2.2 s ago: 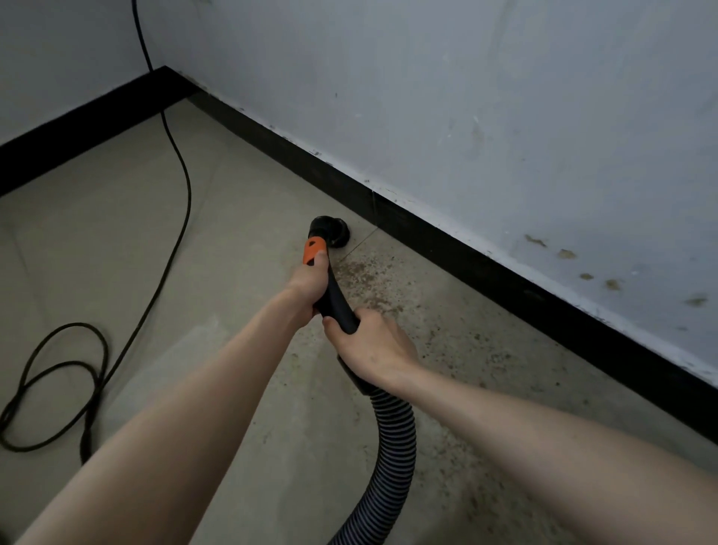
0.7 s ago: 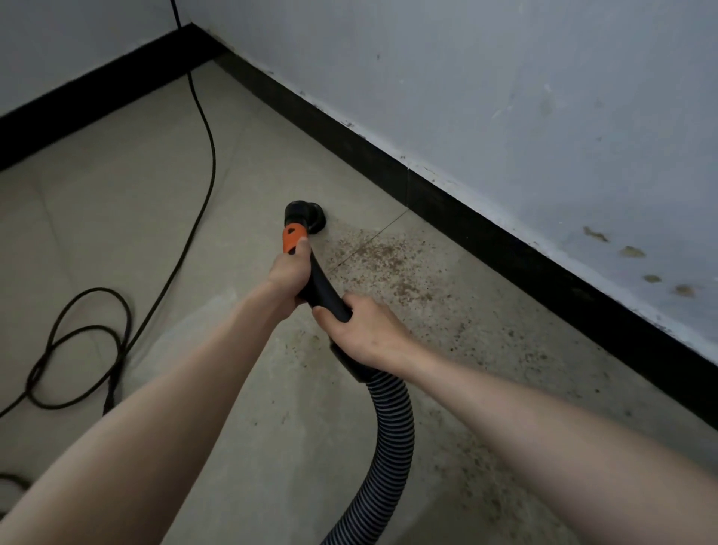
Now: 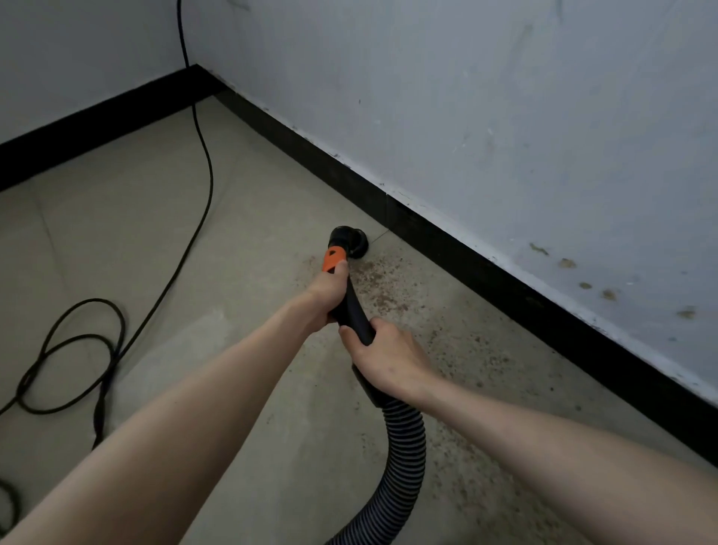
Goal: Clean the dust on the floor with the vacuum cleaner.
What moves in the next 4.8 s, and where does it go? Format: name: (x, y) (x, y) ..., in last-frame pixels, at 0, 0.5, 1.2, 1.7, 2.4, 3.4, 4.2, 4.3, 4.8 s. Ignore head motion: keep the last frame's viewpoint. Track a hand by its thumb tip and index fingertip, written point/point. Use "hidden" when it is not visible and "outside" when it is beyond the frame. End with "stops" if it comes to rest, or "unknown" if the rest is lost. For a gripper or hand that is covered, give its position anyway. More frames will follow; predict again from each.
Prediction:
black and orange vacuum wand with hose: (349, 303) (367, 301) (277, 304) (320, 311) (379, 314) (274, 316) (358, 351) (371, 356) (388, 354)
left hand: (344, 260)/(347, 279) (366, 254)/(367, 279) (270, 261)/(272, 282) (315, 263)/(318, 288) (383, 262)/(384, 290) (271, 270)/(272, 292) (352, 300)/(357, 321) (365, 302)/(371, 328) (387, 300)/(390, 329)
right hand: (340, 321)/(356, 341) (354, 315)/(367, 336) (267, 316)/(289, 340) (308, 326)/(328, 354) (368, 327)/(380, 355) (267, 329)/(290, 355) (353, 376)/(375, 403) (365, 381)/(386, 411) (377, 380)/(399, 403)

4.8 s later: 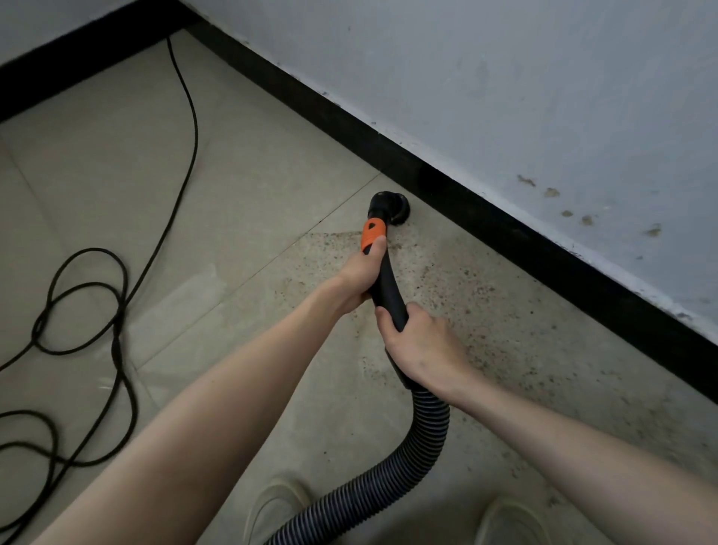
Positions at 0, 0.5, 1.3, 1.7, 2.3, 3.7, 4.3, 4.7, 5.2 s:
black and orange vacuum wand with hose: (385, 283) (346, 268) (300, 301) (328, 308) (395, 308) (318, 330) (385, 330) (425, 326) (419, 293)
left hand: (382, 234)/(386, 263) (340, 221)/(347, 245) (277, 256)/(292, 278) (310, 262)/(322, 283) (388, 253)/(391, 280) (298, 289)/(310, 308) (373, 276)/(376, 297) (421, 270)/(421, 294) (418, 236)/(414, 262)
right hand: (376, 303)/(396, 324) (338, 287)/(356, 303) (294, 319)/(322, 331) (325, 321)/(349, 344) (386, 321)/(404, 349) (321, 350)/(353, 368) (380, 348)/(403, 377) (415, 341)/(430, 374) (410, 301)/(419, 337)

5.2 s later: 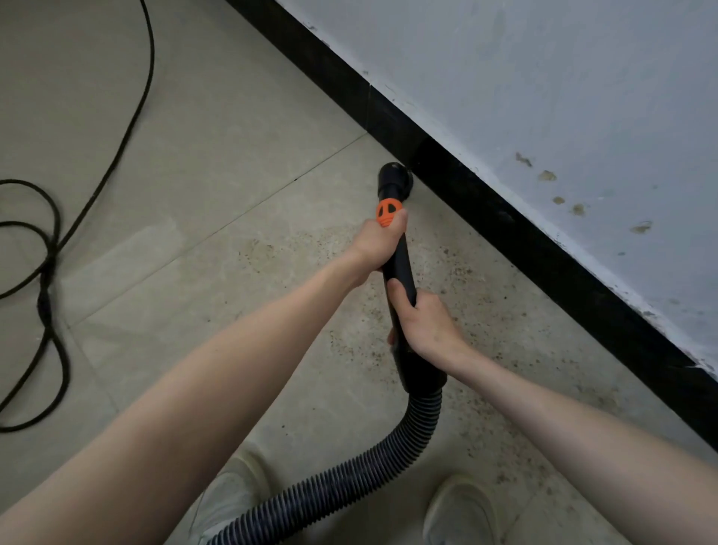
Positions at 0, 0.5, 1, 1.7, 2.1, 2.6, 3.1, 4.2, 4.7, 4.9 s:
black and orange vacuum wand with hose: (398, 270) (377, 274) (327, 285) (298, 335) (327, 352) (291, 367) (326, 385) (352, 330) (381, 331) (371, 346)
left hand: (403, 208)/(395, 236) (373, 214)/(369, 239) (306, 228)/(312, 251) (264, 282)/(274, 302) (297, 295)/(300, 315) (256, 315)/(266, 331) (295, 328)/(302, 340) (334, 264)/(341, 292) (370, 268)/(374, 296) (353, 286)/(354, 304)
right hand: (389, 277)/(393, 315) (369, 288)/(379, 323) (325, 300)/(346, 326) (295, 352)/(324, 373) (327, 374)/(349, 393) (291, 381)/(315, 402) (323, 409)/(353, 433) (342, 340)/(358, 366) (378, 339)/(391, 377) (370, 360)/(387, 390)

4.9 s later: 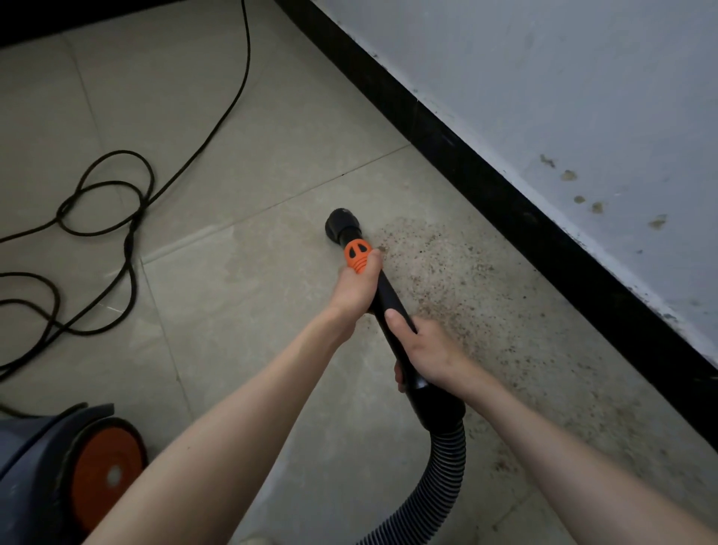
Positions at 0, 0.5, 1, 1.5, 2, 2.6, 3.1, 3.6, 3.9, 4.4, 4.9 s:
black and orange vacuum wand with hose: (386, 303) (386, 319) (422, 298) (456, 309) (427, 336) (380, 363) (406, 342) (383, 303) (400, 325) (412, 258) (455, 270)
left hand: (378, 249)/(377, 270) (374, 264)/(378, 289) (422, 246)/(421, 271) (462, 259)/(458, 285) (422, 280)/(422, 306) (362, 305)/(368, 329) (394, 284)/(399, 307) (370, 251)/(373, 270) (391, 271)/(395, 290) (411, 210)/(411, 237) (456, 221)/(456, 252)
right hand: (383, 311)/(395, 343) (380, 327)/(394, 361) (413, 301)/(424, 334) (449, 319)/(455, 355) (428, 346)/(440, 382) (383, 376)/(406, 406) (401, 352)/(421, 382) (378, 308)/(395, 341) (395, 338)/(410, 366) (401, 261)/(413, 284) (441, 275)/(450, 298)

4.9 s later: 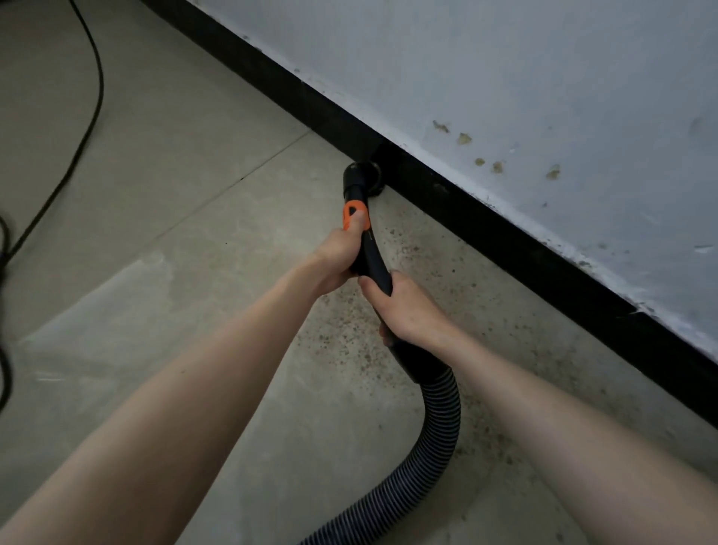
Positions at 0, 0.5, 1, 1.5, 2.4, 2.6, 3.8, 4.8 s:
black and orange vacuum wand with hose: (372, 263) (422, 313) (474, 361) (470, 363) (369, 291) (393, 314) (470, 397) (329, 351)
left hand: (363, 210)/(372, 242) (421, 253)/(423, 282) (472, 297)/(471, 327) (465, 294)/(459, 324) (361, 229)/(362, 259) (388, 247)/(387, 277) (472, 329)/(454, 342) (317, 294)/(322, 318)
right hand: (356, 274)/(373, 295) (407, 320)/(419, 349) (459, 372)/(470, 400) (456, 378)/(465, 407) (354, 294)/(365, 325) (375, 317)/(384, 350) (452, 408)/(453, 445) (314, 371)/(339, 399)

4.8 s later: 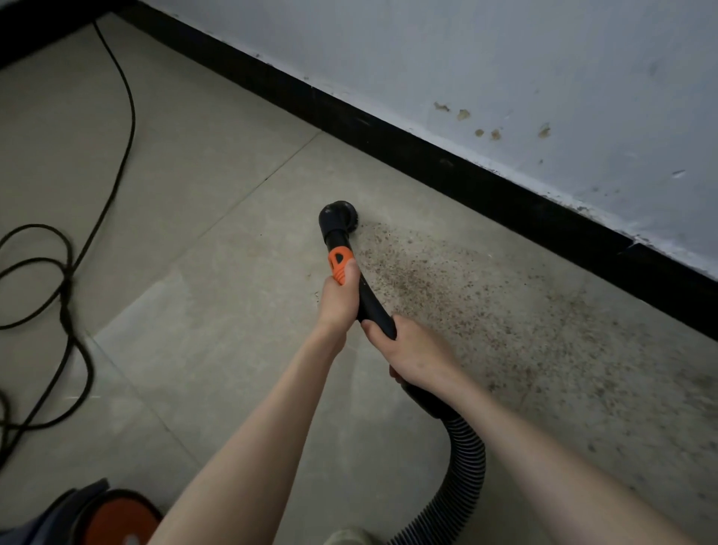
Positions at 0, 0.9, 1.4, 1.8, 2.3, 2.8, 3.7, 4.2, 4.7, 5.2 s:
black and orange vacuum wand with hose: (369, 306) (388, 316) (342, 336) (403, 336) (462, 352) (516, 367) (465, 334) (351, 351) (387, 363) (397, 347)
left hand: (353, 260)/(358, 282) (372, 266)/(376, 288) (319, 294)/(334, 311) (387, 286)/(390, 308) (453, 296)/(451, 319) (520, 312)/(509, 336) (463, 279)/(457, 302) (323, 306)/(335, 323) (359, 317)/(362, 333) (372, 297)/(377, 319)
right hand: (361, 318)/(384, 343) (377, 329)/(398, 352) (338, 355)/(370, 366) (395, 353)/(419, 378) (451, 366)/(464, 396) (503, 381)/(507, 412) (456, 346)/(464, 373) (350, 374)/(379, 386) (384, 383)/(413, 407) (391, 362)/(413, 391)

